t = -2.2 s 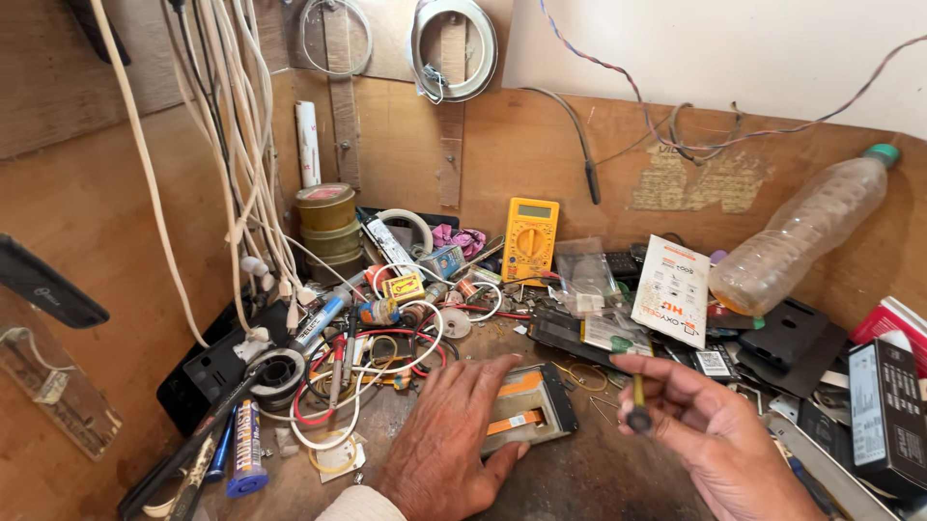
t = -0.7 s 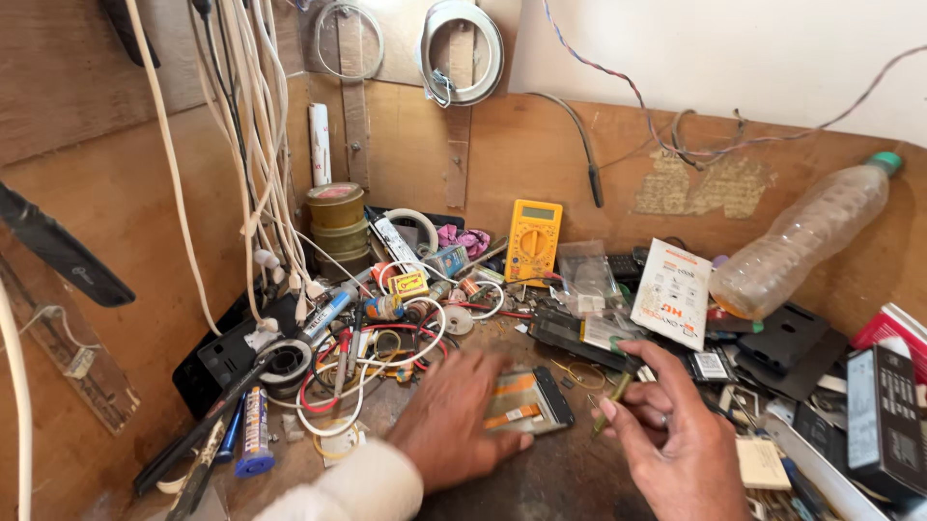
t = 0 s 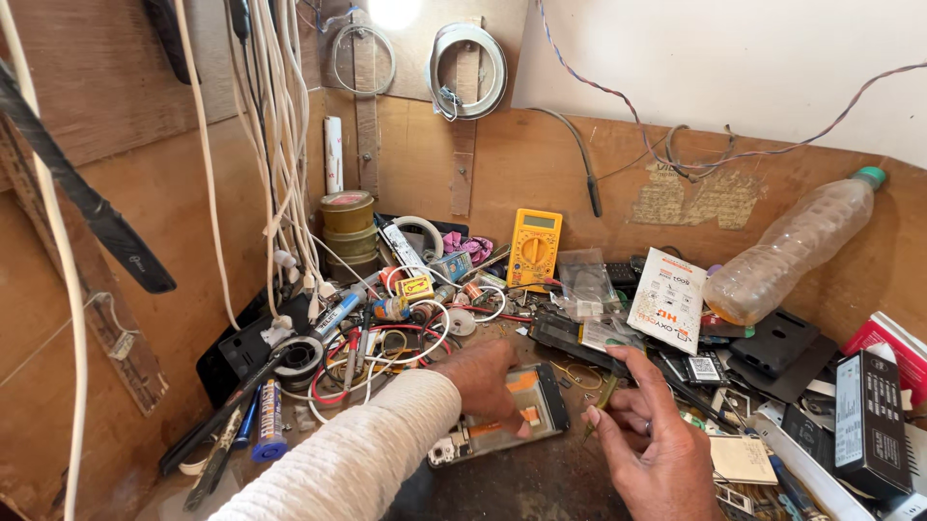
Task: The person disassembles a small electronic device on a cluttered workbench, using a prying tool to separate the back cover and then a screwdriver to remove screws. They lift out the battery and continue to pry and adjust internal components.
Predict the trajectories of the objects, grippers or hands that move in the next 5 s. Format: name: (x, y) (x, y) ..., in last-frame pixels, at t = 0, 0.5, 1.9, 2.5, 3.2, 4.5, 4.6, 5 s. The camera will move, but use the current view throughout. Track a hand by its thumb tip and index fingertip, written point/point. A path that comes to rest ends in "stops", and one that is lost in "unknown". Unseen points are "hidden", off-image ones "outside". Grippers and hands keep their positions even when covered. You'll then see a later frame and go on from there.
yellow-green precision screwdriver: (605, 395) (607, 394) (572, 337) (553, 344) (546, 348) (543, 345) (543, 344) (550, 348)
opened smartphone with orange flex cables: (501, 423) (489, 423) (481, 441) stops
left hand: (519, 434)/(508, 373) (511, 399)/(515, 372) (519, 409)/(510, 379) stops
right hand: (591, 414)/(620, 340) (591, 413)/(623, 341) (562, 342)/(586, 293) (544, 352)/(568, 298) (540, 361)/(556, 300) (530, 357)/(547, 297) (525, 357)/(549, 296) (532, 360)/(558, 301)

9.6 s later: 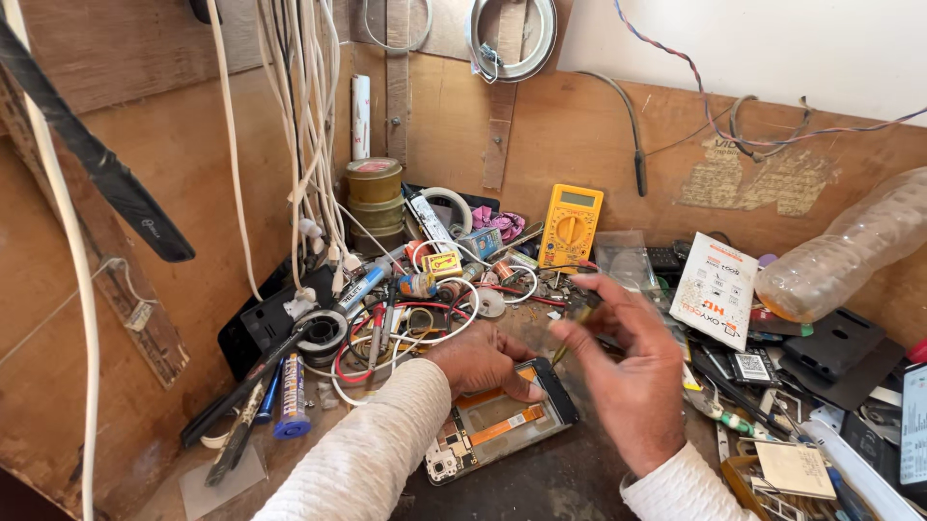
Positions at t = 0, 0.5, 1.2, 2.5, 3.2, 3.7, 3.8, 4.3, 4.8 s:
yellow-green precision screwdriver: (572, 331) (574, 334) (579, 324) (580, 327) (590, 326) (576, 322) (576, 323) (584, 323) (592, 324)
right hand: (565, 330)/(582, 281) (570, 325)/(583, 280) (574, 325)/(590, 273) (575, 330)/(597, 263) (581, 332)/(615, 262) (568, 329)/(603, 266) (567, 330)/(600, 266) (570, 329)/(608, 269) (577, 329)/(616, 271)

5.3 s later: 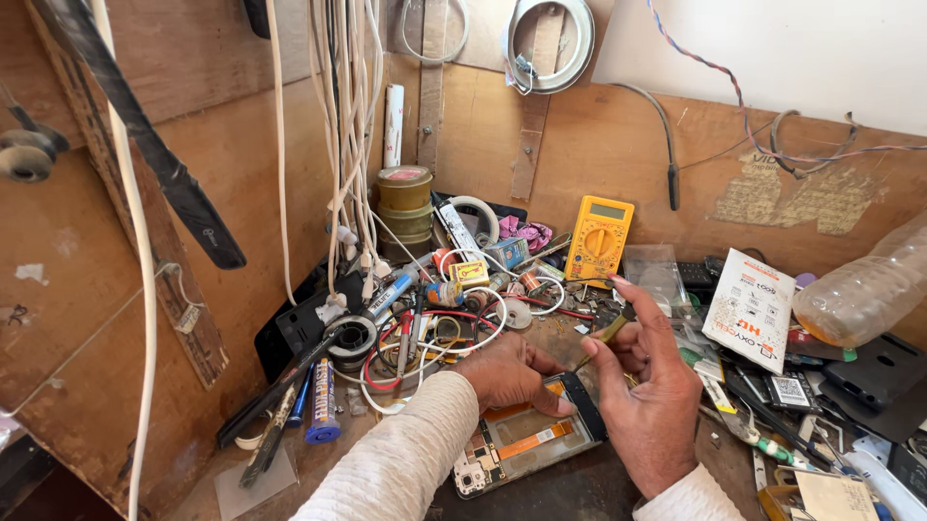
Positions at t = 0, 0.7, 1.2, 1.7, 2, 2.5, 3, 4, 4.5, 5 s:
yellow-green precision screwdriver: (604, 336) (607, 328) (647, 345) (643, 365) (627, 361) (652, 365) (655, 385) (637, 391) (633, 373) (626, 377)
opened smartphone with orange flex cables: (529, 436) (533, 428) (527, 428) (524, 428) (521, 429) (526, 430) (525, 429) (521, 430) (526, 409) (519, 408)
left hand: (565, 415)/(568, 377) (566, 410)/(563, 376) (560, 408)/(555, 370) (557, 406)/(565, 379) (552, 406)/(565, 381) (553, 403)/(557, 375) (556, 405)/(563, 379) (554, 407)/(566, 382) (554, 387)/(559, 359) (568, 386)/(556, 367)
right hand: (589, 345)/(624, 281) (590, 342)/(622, 277) (640, 354)/(680, 289) (629, 375)/(670, 308) (616, 373)/(652, 308) (641, 375)/(681, 311) (650, 390)/(688, 327) (623, 409)/(659, 338) (620, 392)/(650, 327) (606, 391)/(640, 331)

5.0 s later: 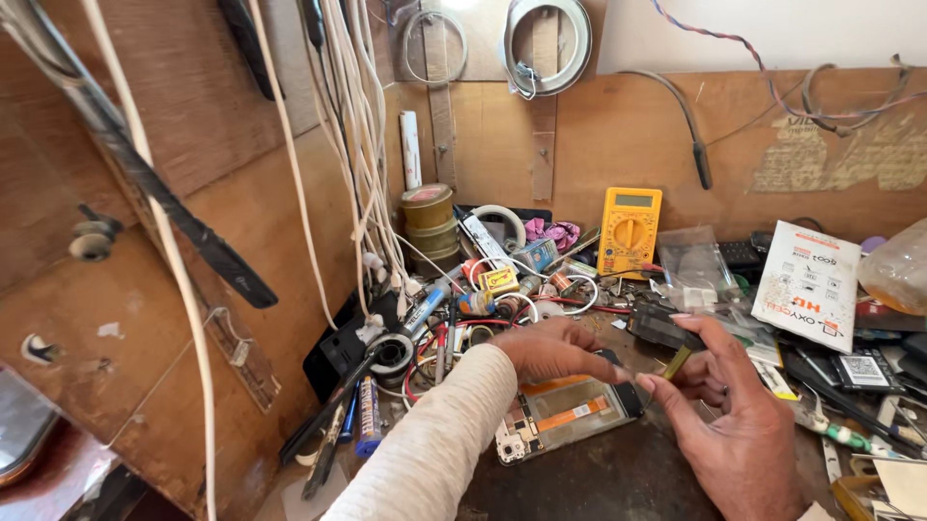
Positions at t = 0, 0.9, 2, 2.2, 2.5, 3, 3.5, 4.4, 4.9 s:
right hand: (653, 384)/(681, 319) (652, 389)/(684, 324) (645, 393)/(674, 330) (646, 397)/(673, 329) (649, 389)/(675, 323) (653, 376)/(678, 312) (667, 357)/(682, 304) stops

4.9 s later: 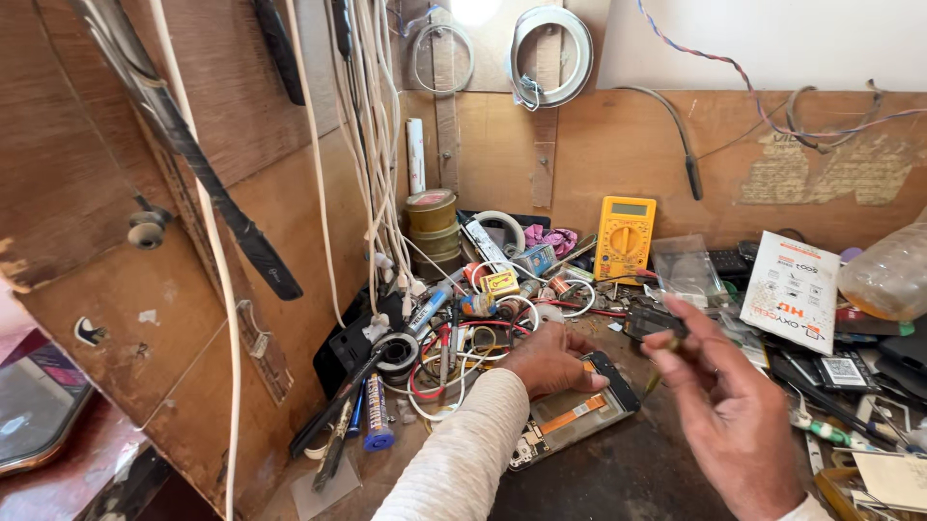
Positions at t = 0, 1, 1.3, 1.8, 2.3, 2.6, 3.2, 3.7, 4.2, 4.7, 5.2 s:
yellow-green precision screwdriver: (660, 365) (659, 363) (654, 367) (659, 360) (656, 359) (670, 351) (685, 350) (673, 398) (668, 398) (716, 389) (687, 351)
right hand: (665, 362)/(671, 309) (662, 357)/(667, 302) (657, 356)/(662, 304) (662, 356)/(670, 300) (655, 357)/(668, 292) (654, 361)/(679, 297) (673, 362)/(674, 325) (640, 394)/(665, 392) (646, 393)/(667, 392) (686, 390)/(703, 378) (683, 335)/(679, 324)

